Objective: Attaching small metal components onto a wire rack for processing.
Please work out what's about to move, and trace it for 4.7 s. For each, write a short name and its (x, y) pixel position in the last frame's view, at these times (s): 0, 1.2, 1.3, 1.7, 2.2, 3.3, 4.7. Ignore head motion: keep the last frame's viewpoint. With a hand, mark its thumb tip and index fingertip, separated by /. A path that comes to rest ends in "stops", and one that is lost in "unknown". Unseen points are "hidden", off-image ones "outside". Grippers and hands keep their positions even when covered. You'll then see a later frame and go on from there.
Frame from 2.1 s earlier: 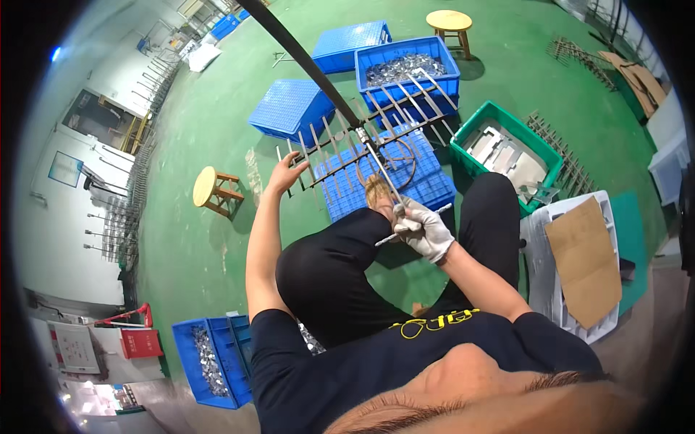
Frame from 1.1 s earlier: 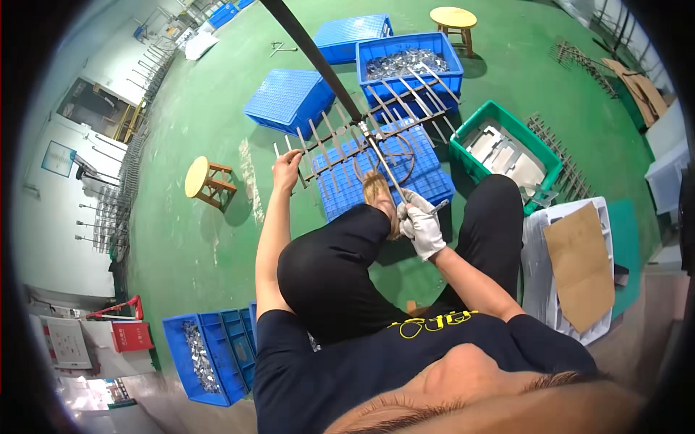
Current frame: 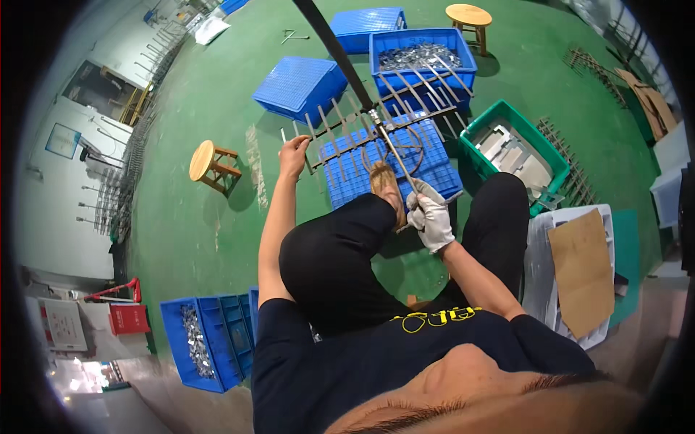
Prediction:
T-handle socket wrench: (406, 174) (403, 172) (403, 172) (407, 174) (418, 160) (402, 155) (402, 155)
flat notched metal plate: (551, 201) (551, 201) (551, 201) (551, 201) (551, 201) (535, 125) (488, 117)
left hand: (306, 142)/(307, 139) (306, 137)/(306, 134) (306, 137)/(307, 134) (308, 137)/(308, 134) (314, 128)/(315, 124) (473, 117)/(469, 130) (470, 101)/(470, 114)
right hand: (418, 198)/(412, 182) (421, 198)/(413, 187) (419, 197)/(413, 189) (423, 195)/(413, 184) (430, 184)/(430, 187) (548, 124)/(549, 118) (505, 118)/(501, 108)

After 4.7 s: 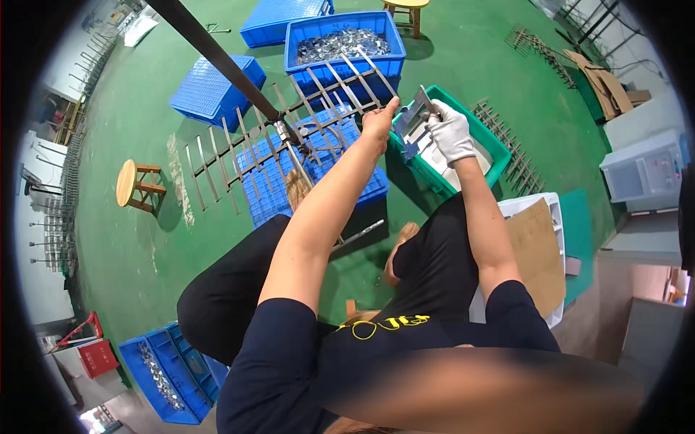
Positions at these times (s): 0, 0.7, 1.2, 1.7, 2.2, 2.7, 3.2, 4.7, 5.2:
right hand: (436, 118)/(430, 106) (436, 118)/(430, 106) (439, 116)/(435, 103) (437, 118)/(434, 104) (436, 119)/(433, 107) (430, 122)/(428, 108) (420, 123)/(415, 108) (416, 119)/(411, 103) (410, 123)/(412, 104)

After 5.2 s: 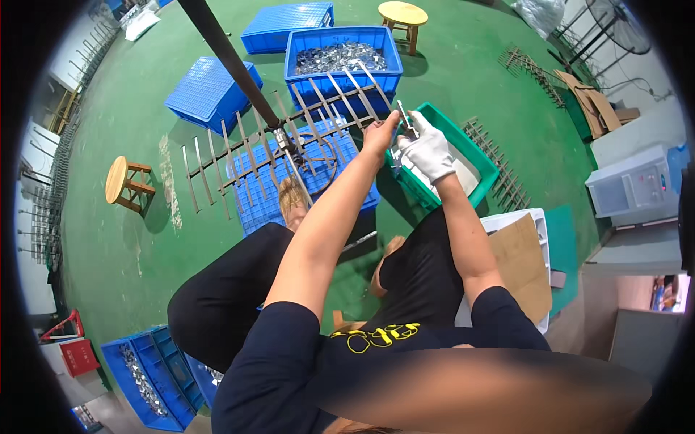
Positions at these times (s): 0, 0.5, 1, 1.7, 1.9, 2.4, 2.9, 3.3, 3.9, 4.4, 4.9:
T-handle socket wrench: (303, 187) (303, 187) (303, 187) (303, 187) (303, 187) (303, 187) (319, 211) (320, 201) (312, 199) (318, 200) (326, 205)
flat notched metal plate: (402, 130) (403, 129) (405, 129) (412, 147) (434, 138) hidden hidden hidden (472, 233) hidden hidden
left hand: (398, 117)/(394, 128) (397, 113)/(393, 126) (394, 115)/(390, 124) (404, 127)/(402, 143) (394, 141)/(398, 147) (261, 176)/(273, 173) (270, 161)/(278, 152) (265, 152)/(273, 139) (264, 153)/(262, 139) stops
right hand: (409, 136)/(412, 118) (406, 137)/(405, 124) (414, 131)/(410, 117) (429, 132)/(425, 123) (438, 131)/(436, 121) (489, 164)/(489, 161) (486, 203)/(490, 209) (466, 169)/(466, 153) (326, 259)/(326, 219) (325, 261)/(328, 227) (362, 255)/(350, 250)

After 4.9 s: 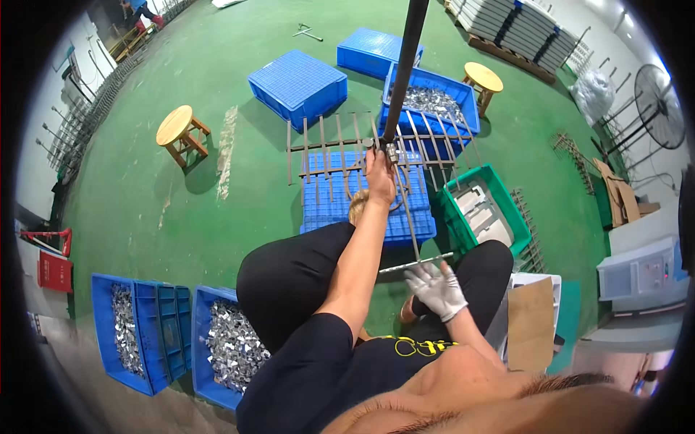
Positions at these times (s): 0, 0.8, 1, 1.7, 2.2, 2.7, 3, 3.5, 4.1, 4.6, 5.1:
T-handle socket wrench: (409, 215) (405, 212) (402, 210) (404, 203) (397, 205) (404, 206) (406, 206) (410, 204) (420, 200) (410, 194) (412, 187)
left hand: (381, 154)/(377, 140) (383, 153)/(380, 139) (381, 152)/(378, 138) (383, 142)/(381, 130) (373, 143)/(372, 132) (383, 146)/(380, 132) (383, 145)/(380, 132) (388, 146)/(387, 135) (420, 198)/(434, 190) (417, 203)/(428, 199) (424, 202)/(437, 206)
right hand: (440, 261)/(425, 256) (408, 251)/(404, 243) (406, 249)/(403, 241) (405, 246)/(405, 233) (401, 244)/(399, 235) (410, 243)/(404, 239) (418, 240)/(410, 240) (422, 239)/(420, 240) (486, 217)/(487, 213) (439, 221)/(434, 220) (434, 222)/(427, 219)

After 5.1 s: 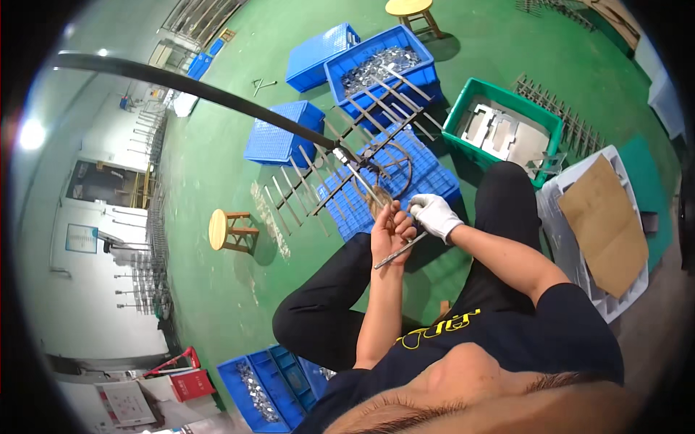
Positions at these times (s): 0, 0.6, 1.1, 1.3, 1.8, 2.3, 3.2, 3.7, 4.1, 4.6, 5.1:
flat notched metal plate: (551, 165) (539, 155) (531, 148) (517, 144) (464, 111) (452, 115) (447, 119) (445, 121) (443, 121) stops
left hand: (386, 207)/(397, 204) (365, 203)/(376, 198) (383, 143)/(392, 140) (429, 120)/(439, 130) (429, 105)/(436, 115) (430, 99)/(433, 101) (430, 105)/(432, 109) stops
right hand: (418, 208)/(413, 209) (524, 120)/(529, 114) (542, 140)/(544, 136) (527, 135)/(528, 134) (479, 113)/(477, 112) (469, 114)/(467, 113) unknown

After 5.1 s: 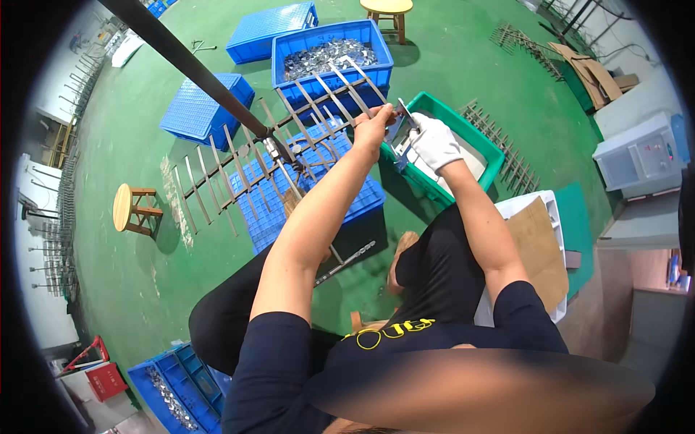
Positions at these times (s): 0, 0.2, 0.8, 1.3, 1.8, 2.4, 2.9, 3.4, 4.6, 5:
left hand: (388, 107)/(392, 111) (390, 106)/(393, 110) (388, 108)/(392, 113) (388, 108)/(392, 113) (387, 108)/(392, 115) (389, 113)/(389, 123) (388, 113)/(387, 124) (387, 114)/(386, 124) (391, 114)/(392, 129) (391, 141)/(389, 146)
right hand: (418, 133)/(414, 125) (416, 129)/(415, 122) (416, 132)/(414, 124) (416, 131)/(415, 123) (416, 131)/(414, 124) (413, 128)/(412, 123) (411, 126)/(411, 124) (412, 128)/(411, 125) (410, 125)/(411, 116) (407, 123)/(407, 119)

